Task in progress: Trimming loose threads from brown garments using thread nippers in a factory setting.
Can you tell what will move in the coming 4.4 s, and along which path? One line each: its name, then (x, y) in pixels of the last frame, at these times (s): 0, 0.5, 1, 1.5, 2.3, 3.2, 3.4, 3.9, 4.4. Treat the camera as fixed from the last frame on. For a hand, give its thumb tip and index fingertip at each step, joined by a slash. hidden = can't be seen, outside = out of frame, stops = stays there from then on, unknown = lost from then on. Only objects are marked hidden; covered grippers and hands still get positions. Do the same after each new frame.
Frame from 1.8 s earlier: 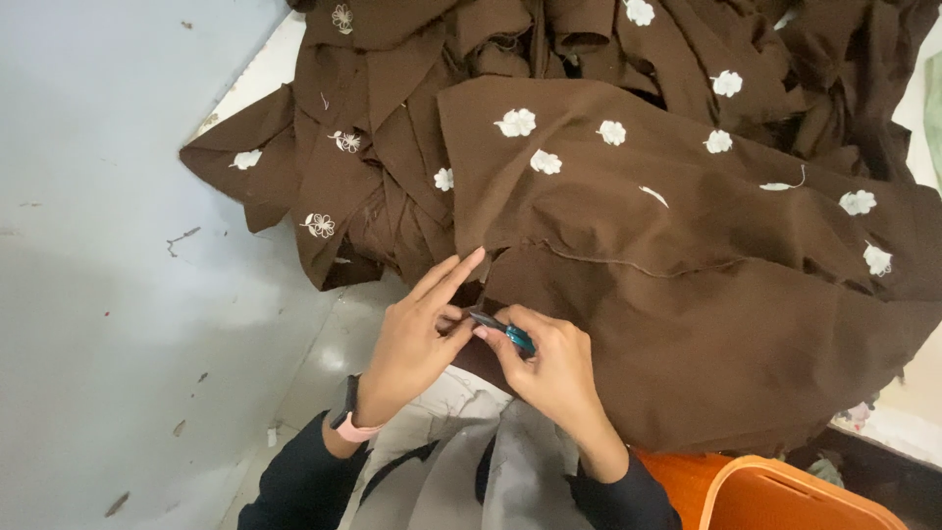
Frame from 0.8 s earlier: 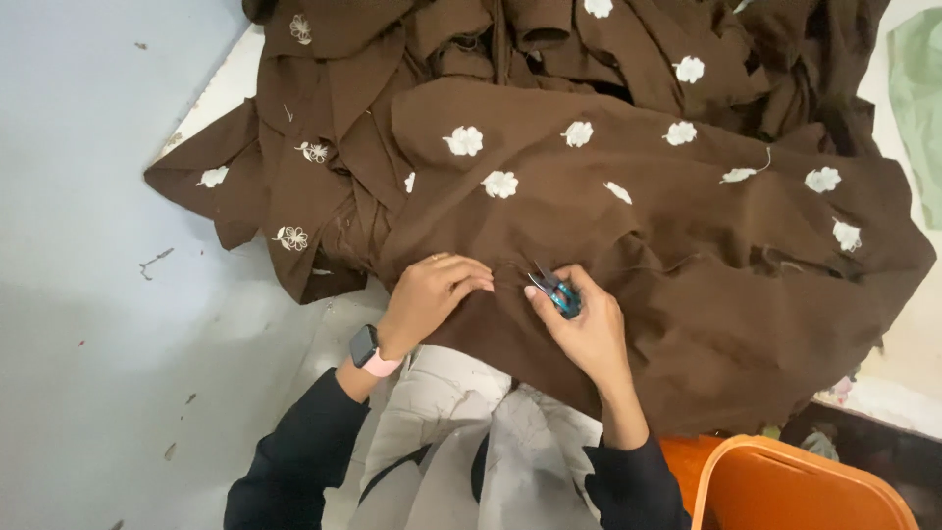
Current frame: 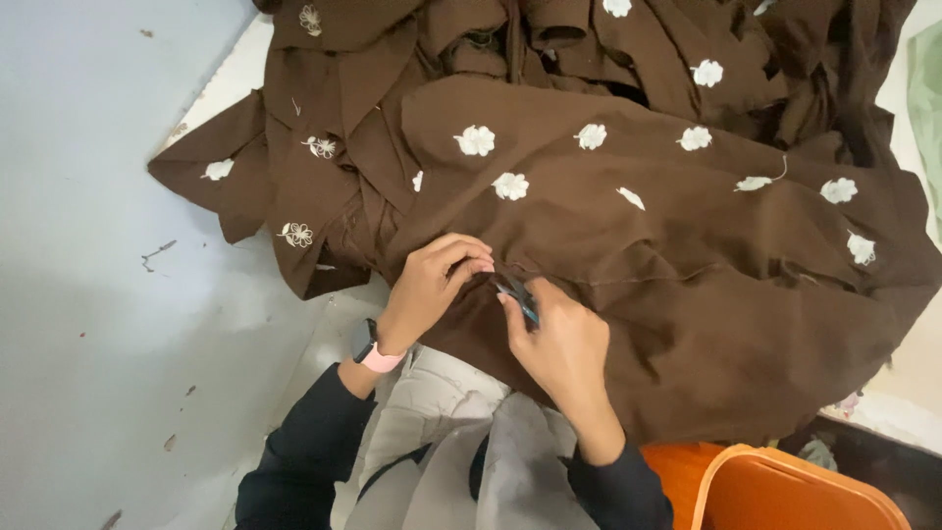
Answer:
teal and black thread nippers: (520, 300) (522, 295) (518, 288) (523, 295) (658, 362) (653, 418) (661, 338) (602, 417) (603, 411)
brown garment with white embroidered flowers: (640, 250) (642, 249) (643, 252) (643, 255) (605, 240) (623, 258) (621, 264) (634, 264) (610, 257)
left hand: (487, 258)/(489, 266) (488, 255)/(481, 256) (488, 254)/(478, 248) (480, 254)/(473, 250) (321, 183)/(330, 189) (606, 345)/(604, 263) (658, 286)/(636, 274) (641, 279)/(626, 290) (492, 217)/(490, 225)
right hand: (507, 302)/(527, 300) (509, 294)/(524, 297) (503, 291)/(521, 291) (504, 295)/(519, 293) (628, 356)/(667, 317) (623, 407)/(629, 382) (640, 339)/(672, 303) (631, 391)/(615, 380) (628, 407)/(612, 369)

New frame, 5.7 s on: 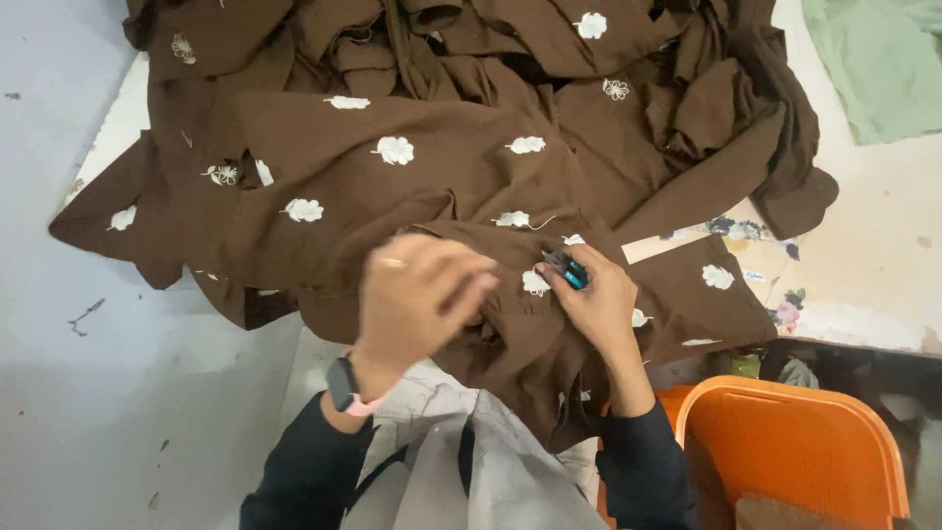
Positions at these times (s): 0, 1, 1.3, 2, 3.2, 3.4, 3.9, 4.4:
teal and black thread nippers: (567, 268) (572, 263) (569, 262) (624, 305) (754, 135) (788, 91) (594, 287) (444, 391)
brown garment with white embroidered flowers: (478, 243) (471, 244) (468, 250) (478, 252) (467, 176) (438, 174) (438, 174) (457, 179)
left hand: (488, 277)/(486, 259) (490, 336)/(480, 333) (404, 325)/(411, 329) (457, 311)/(441, 252) outside (171, 161)/(94, 137) (286, 325)/(307, 319) (360, 358)/(365, 342)
right hand: (543, 269)/(557, 261) (546, 267)/(565, 262) (547, 267)/(565, 266) (583, 288)/(599, 308) outside (767, 80)/(718, 76) (547, 287)/(546, 286) (407, 432)/(421, 355)

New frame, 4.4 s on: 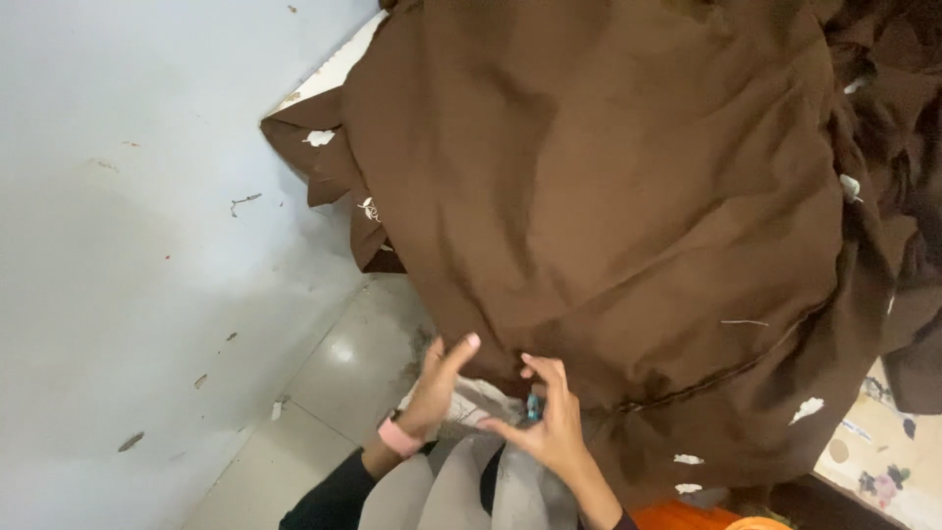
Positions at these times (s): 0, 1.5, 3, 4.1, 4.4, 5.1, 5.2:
teal and black thread nippers: (533, 403) (582, 330) (554, 330) (557, 335) (554, 337) (566, 343) (581, 348)
brown garment with white embroidered flowers: (611, 221) (633, 223) (633, 233) stops
left hand: (473, 340)/(472, 328) (524, 294)/(511, 265) (515, 318)/(495, 273) (517, 323)/(495, 280) (517, 327)/(495, 280) (524, 333)/(507, 298) (520, 329)/(511, 305)
right hand: (483, 425)/(524, 361) (552, 310)/(550, 302) (528, 329)/(540, 320) (532, 326)/(541, 325) (528, 328)/(535, 325) (534, 326)/(536, 325) (547, 330)/(549, 333)

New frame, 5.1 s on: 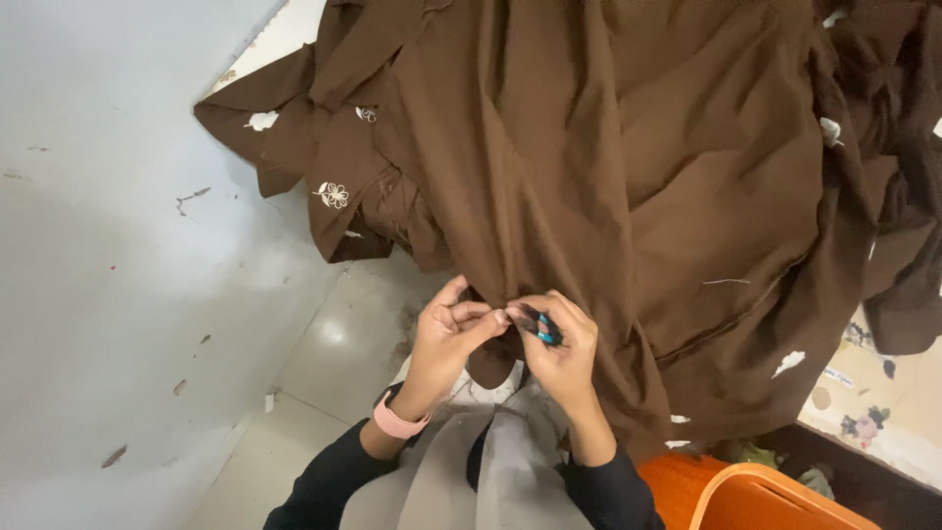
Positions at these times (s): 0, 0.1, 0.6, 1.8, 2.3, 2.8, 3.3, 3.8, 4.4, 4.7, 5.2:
teal and black thread nippers: (540, 324) (556, 327) (539, 326) (576, 332) (549, 364) (527, 395) (526, 395) (529, 390) (521, 325) (548, 346) (543, 373)
brown garment with white embroidered flowers: (611, 202) (608, 201) (611, 205) (610, 214) (615, 221) (616, 229) (618, 228) (618, 226) (618, 211) stops
left hand: (499, 314)/(480, 278) (494, 310)/(484, 284) (492, 312)/(482, 309) (444, 319)/(452, 318) (466, 351)/(464, 356) (477, 359)/(460, 359) (483, 365)/(461, 347) (484, 364)/(462, 344) (487, 357)/(460, 323) (491, 345)/(474, 314) (503, 348)/(485, 321)
right hand: (506, 309)/(508, 308) (520, 312)/(522, 314) (513, 323)/(523, 309) (552, 322)/(575, 303) (525, 367)/(545, 341) (508, 389)/(523, 380) (509, 389)/(520, 378) (515, 378)/(522, 379) (491, 325)/(498, 323) (521, 345)/(536, 328) (525, 368)/(530, 362)

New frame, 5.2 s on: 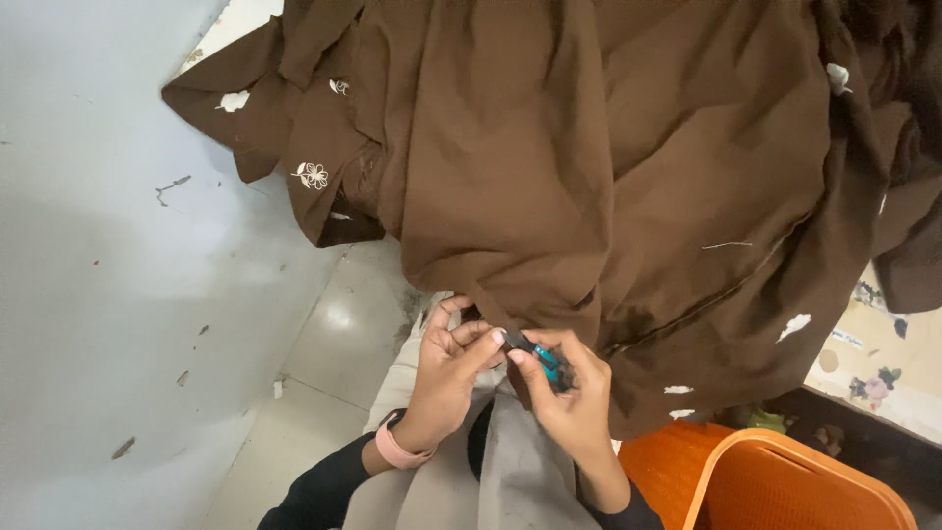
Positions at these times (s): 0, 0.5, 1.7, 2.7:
teal and black thread nippers: (537, 356) (544, 354) (821, 150) (628, 264)
brown garment with white embroidered flowers: (611, 180) (614, 185) (610, 126) (661, 116)
left hand: (497, 332)/(478, 304) (501, 329)/(483, 310) (575, 132)/(581, 84) (571, 226)/(543, 145)
right hand: (518, 352)/(524, 345) (526, 344)/(529, 343) (813, 150)/(842, 136) (594, 240)/(594, 245)

